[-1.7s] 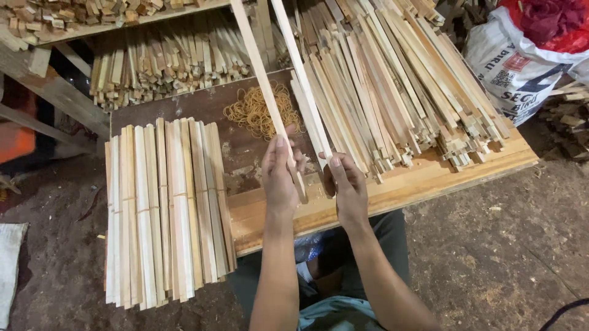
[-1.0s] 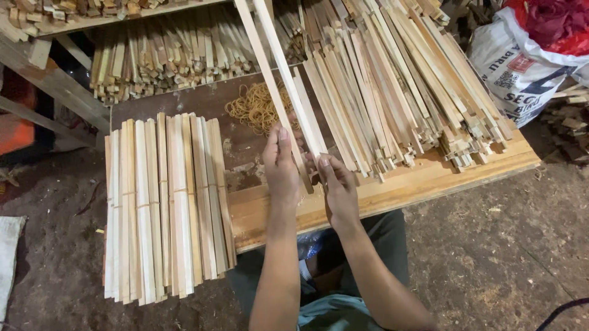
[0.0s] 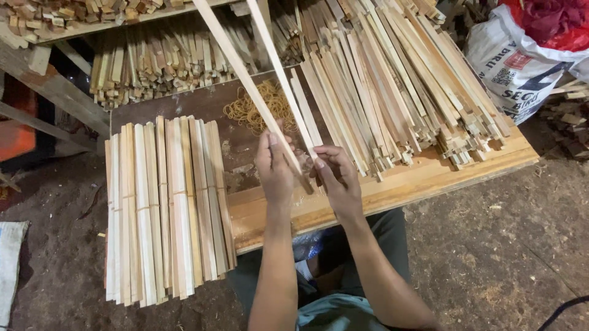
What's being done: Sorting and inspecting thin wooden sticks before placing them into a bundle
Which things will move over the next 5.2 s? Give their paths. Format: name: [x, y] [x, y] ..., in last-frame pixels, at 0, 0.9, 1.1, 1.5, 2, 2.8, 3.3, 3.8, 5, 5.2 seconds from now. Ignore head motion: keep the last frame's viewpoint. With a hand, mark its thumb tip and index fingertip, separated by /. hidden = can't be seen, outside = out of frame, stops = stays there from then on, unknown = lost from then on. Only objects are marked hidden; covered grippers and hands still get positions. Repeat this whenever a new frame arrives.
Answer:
pale tan wooden stick: [253, 92] [263, 85] [284, 78] [317, 94] [303, 104] [291, 130] [278, 140] [246, 159] [264, 130] [263, 134]
whitish wooden stick: [285, 87] [341, 135] [346, 112] [322, 117] [309, 118] [299, 130] [285, 140] [252, 158] [271, 129] [271, 133]
yellow rubber band: hidden hidden hidden hidden hidden hidden hidden hidden [296, 169] [307, 164]
left hand: [278, 134]/[282, 120] [280, 141]/[283, 127] [295, 146]/[301, 136] [313, 160]/[315, 149] [310, 172]/[315, 161] [298, 189]/[305, 175] [288, 180]/[300, 171] [265, 173]/[266, 173] [292, 164]/[295, 165] [288, 165]/[290, 168]
right hand: [318, 160]/[314, 149] [359, 123]/[348, 115] [351, 106]/[340, 84] [336, 79]/[323, 65] [316, 70]/[314, 51] [281, 66]/[292, 20] [274, 74]/[278, 34] [273, 133]/[268, 123] [295, 164]/[296, 164] [323, 149]/[321, 150]

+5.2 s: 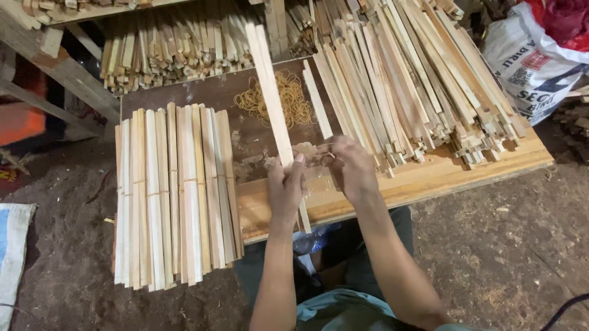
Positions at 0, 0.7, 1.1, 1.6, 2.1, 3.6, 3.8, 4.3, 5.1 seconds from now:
pale tan wooden stick: [275, 124] [321, 145] [302, 137] [318, 139] [318, 136] [290, 127] [264, 136] [191, 171] [179, 187]
whitish wooden stick: [283, 123] [327, 147] [310, 139] [326, 141] [326, 138] [298, 127] [271, 135] [196, 170] [187, 186]
yellow rubber band: [318, 156] [350, 78] [329, 98] [350, 85] [340, 82] [293, 146] [269, 155] [195, 178] [185, 182]
left hand: [299, 156]/[300, 160] [314, 183]/[324, 182] [302, 178]/[308, 177] [315, 185]/[314, 193] [315, 184]/[320, 185] [291, 171]/[290, 150] [263, 180]/[264, 160] [194, 216]/[172, 202] [298, 170]/[302, 160]
right hand: [334, 142]/[332, 143] [338, 79]/[341, 56] [347, 114]/[361, 122] [360, 62]/[358, 35] [347, 77]/[360, 59] [284, 143]/[284, 148] [259, 154]/[256, 151] [184, 174]/[187, 160] [316, 142]/[317, 137]

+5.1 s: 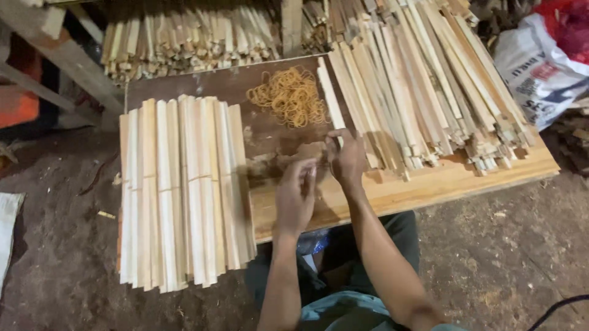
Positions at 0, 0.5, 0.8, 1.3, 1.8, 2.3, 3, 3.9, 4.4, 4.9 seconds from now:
cream wooden stick: [335, 120] [367, 119] [381, 117] [384, 102] [384, 86] [395, 97] [425, 150] [324, 124] [314, 115] [298, 153]
pinkish wooden stick: [338, 112] [365, 110] [373, 100] [371, 79] [362, 74] [354, 77] [374, 67] [307, 116] [300, 111] [300, 156]
yellow rubber band: hidden hidden hidden hidden [350, 113] [350, 113] [350, 113] [350, 113] [350, 113] [339, 124]
left hand: [318, 171]/[321, 160] [355, 150]/[348, 143] [352, 148]/[344, 145] [338, 144]/[333, 131] [332, 144]/[336, 130] [330, 142]/[313, 121] [321, 144]/[323, 130] [265, 116]/[269, 109] [271, 112]/[268, 95] [292, 134]/[293, 139]
right hand: [329, 142]/[330, 137] [341, 153]/[344, 143] [350, 150]/[346, 146] [359, 154]/[359, 143] [350, 158]/[352, 145] [346, 160]/[348, 146] [358, 155]/[361, 137] [327, 183]/[323, 170] [317, 190]/[318, 179] [324, 121]/[325, 121]

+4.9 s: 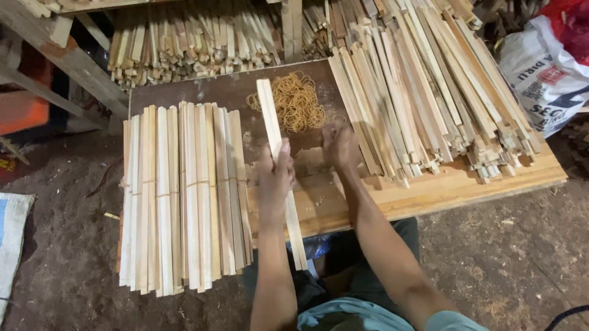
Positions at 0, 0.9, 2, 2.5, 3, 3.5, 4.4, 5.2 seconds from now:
cream wooden stick: [279, 173] [286, 165] [321, 172] [334, 173] [330, 172] [296, 171] [305, 176] [341, 173]
pinkish wooden stick: [285, 172] [292, 165] [329, 174] [342, 175] [338, 174] [305, 172] [313, 177] [348, 176]
yellow rubber band: [335, 132] [312, 154] [354, 130] [400, 117] [390, 117] [338, 168] [334, 155] [364, 154]
left hand: [287, 143]/[289, 147] [312, 147]/[305, 138] [336, 189]/[330, 181] [350, 192]/[342, 192] [340, 196]/[336, 192] [322, 187]/[317, 182] [329, 178]/[316, 159] [360, 196]/[354, 186]
right hand: [323, 127]/[324, 127] [317, 150]/[317, 157] [377, 136]/[381, 154] [406, 116]/[403, 85] [388, 147]/[380, 101] [362, 163]/[362, 169] [399, 134]/[394, 159] [378, 129]/[380, 104]

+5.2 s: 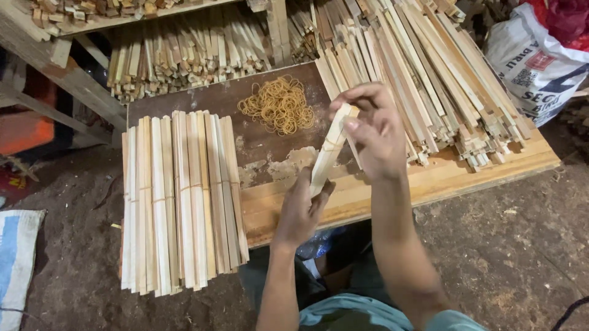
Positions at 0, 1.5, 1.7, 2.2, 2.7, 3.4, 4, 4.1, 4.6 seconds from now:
cream wooden stick: [318, 165] [294, 174] [295, 174] [292, 174] [294, 173] [317, 141] [306, 131] [311, 132] [304, 124]
pinkish wooden stick: [326, 167] [299, 174] [301, 174] [297, 173] [299, 173] [324, 143] [314, 133] [319, 134] [311, 125]
yellow rubber band: [334, 144] [297, 141] [300, 140] [296, 145] [299, 146] [334, 98] [314, 115] [320, 117] [308, 128]
left hand: [337, 186]/[332, 177] [299, 174]/[301, 166] [306, 177]/[304, 168] [303, 176]/[304, 164] [305, 175]/[297, 152] [310, 188]/[305, 166] [309, 177]/[314, 189] [311, 180]/[314, 195] [305, 175]/[310, 178]
right hand: [343, 119]/[344, 96] [299, 143]/[301, 133] [307, 136]/[307, 137] [303, 155]/[306, 163] [302, 144]/[304, 141] [343, 104]/[337, 114] [310, 122]/[312, 114] [321, 114]/[321, 113] [311, 125]/[313, 123]

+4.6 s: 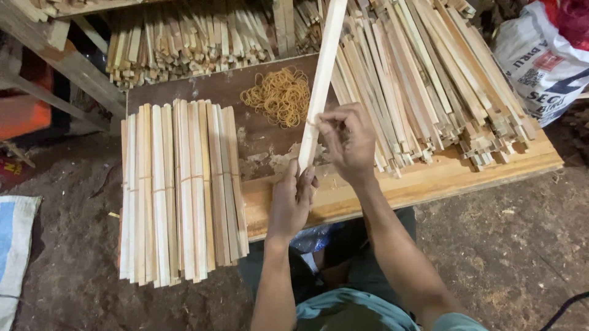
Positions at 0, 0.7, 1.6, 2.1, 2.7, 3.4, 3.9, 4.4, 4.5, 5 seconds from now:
cream wooden stick: [309, 120] [306, 123] [184, 164] [187, 173] [185, 182] stops
pinkish wooden stick: [317, 120] [313, 124] [192, 161] [196, 172] [191, 182] stops
yellow rubber band: [313, 124] [309, 134] [187, 174] [191, 181] stops
yellowish wooden stick: hidden hidden [344, 103] [344, 103] [344, 103] [344, 103] [335, 105] [344, 107] [349, 102] [323, 94]
light wooden stick: hidden hidden [351, 99] [351, 99] [351, 99] [351, 99] [339, 103] [341, 114] [346, 111] [345, 108]
left hand: [311, 171]/[315, 174] [307, 170]/[314, 164] [176, 226]/[166, 213] [201, 203]/[179, 192] [376, 158]/[373, 146] [352, 136]/[363, 135] [363, 162]/[353, 142] [352, 177]/[348, 148] [351, 178]/[346, 149] [323, 167]/[322, 154]
right hand: [319, 121]/[320, 118] [319, 132]/[319, 134] [177, 183]/[187, 153] [229, 170]/[227, 161] [393, 126]/[391, 119] [365, 134]/[365, 121] [354, 147]/[355, 134] [354, 144]/[350, 143] [352, 140]/[350, 140] [361, 138]/[351, 130]

